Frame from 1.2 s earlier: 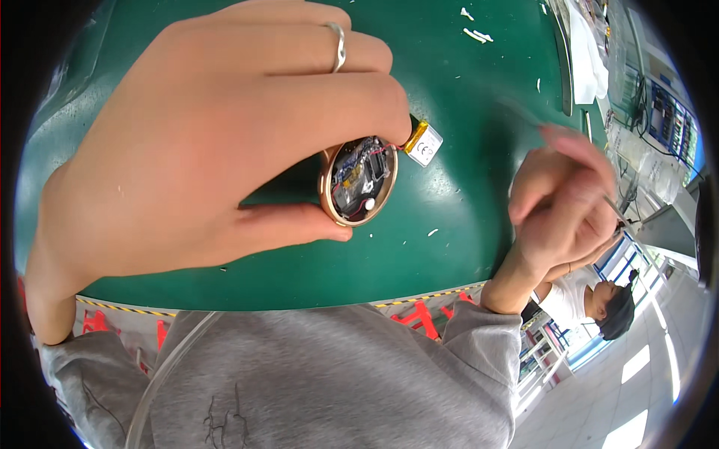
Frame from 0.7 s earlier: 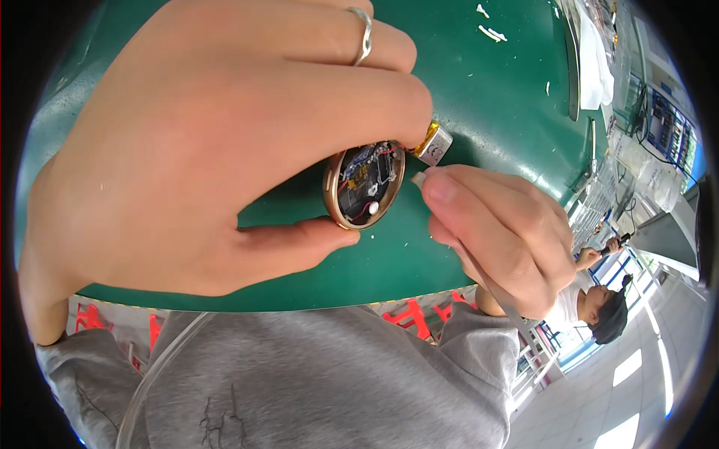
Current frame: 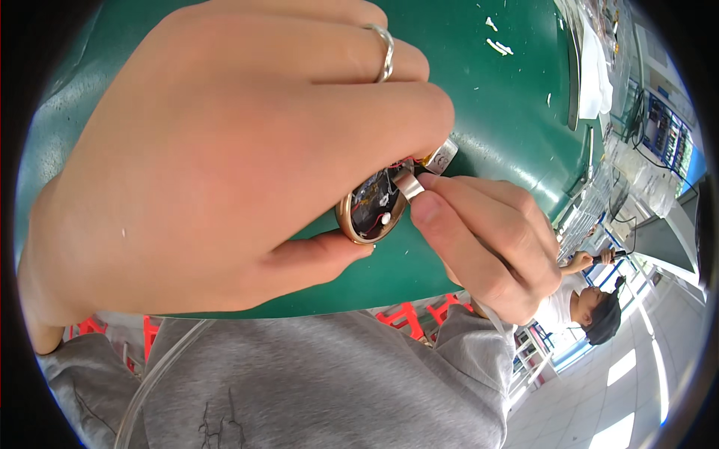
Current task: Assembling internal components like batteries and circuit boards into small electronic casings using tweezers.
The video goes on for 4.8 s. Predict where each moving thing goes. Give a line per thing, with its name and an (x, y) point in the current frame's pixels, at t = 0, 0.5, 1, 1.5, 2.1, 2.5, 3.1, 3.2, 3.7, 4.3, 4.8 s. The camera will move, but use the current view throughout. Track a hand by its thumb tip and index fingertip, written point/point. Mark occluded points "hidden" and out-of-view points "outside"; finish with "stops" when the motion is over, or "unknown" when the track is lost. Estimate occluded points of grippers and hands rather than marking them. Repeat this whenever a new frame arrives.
round rose-gold watch casing with wired battery: (374, 200) (371, 201) (366, 205) (360, 207) (346, 213) (333, 206) (330, 214) (324, 215) (333, 213) (348, 216) (343, 222)
metal tweezers: (455, 253) (444, 252) (440, 254) (439, 257) (428, 260) (499, 251) (463, 235) (456, 235) (445, 243) (478, 226) (435, 277)
left hand: (335, 208)/(404, 151) (334, 201)/(404, 150) (332, 208)/(394, 149) (323, 216)/(379, 148) (307, 218)/(363, 147) (288, 221)/(348, 148) (294, 227)/(348, 145) (293, 224)/(345, 141) (289, 224)/(327, 144) (300, 261)/(338, 147) (303, 259)/(337, 142)
right hand: (408, 218)/(433, 197) (404, 214)/(419, 198) (402, 213)/(415, 192) (403, 216)/(412, 192) (404, 223)/(401, 196) (438, 248)/(456, 206) (419, 246)/(423, 199) (414, 233)/(418, 190) (399, 241)/(417, 199) (411, 210)/(422, 177) (371, 248)/(391, 215)

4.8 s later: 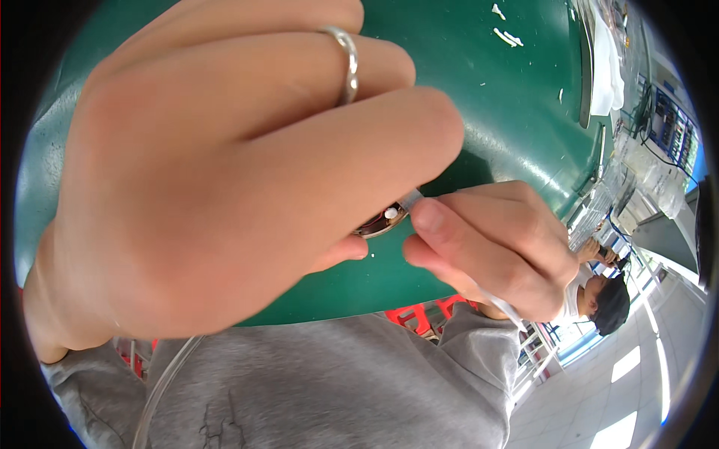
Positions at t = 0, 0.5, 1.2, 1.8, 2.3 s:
left hand: (335, 258)/(377, 132) (329, 258)/(370, 135) (323, 252)/(379, 140) (331, 242)/(393, 134) (327, 238)/(392, 135)
right hand: (403, 244)/(430, 210) (416, 229)/(415, 211) (424, 225)/(413, 206) (440, 227)/(439, 211) (424, 226)/(435, 215)

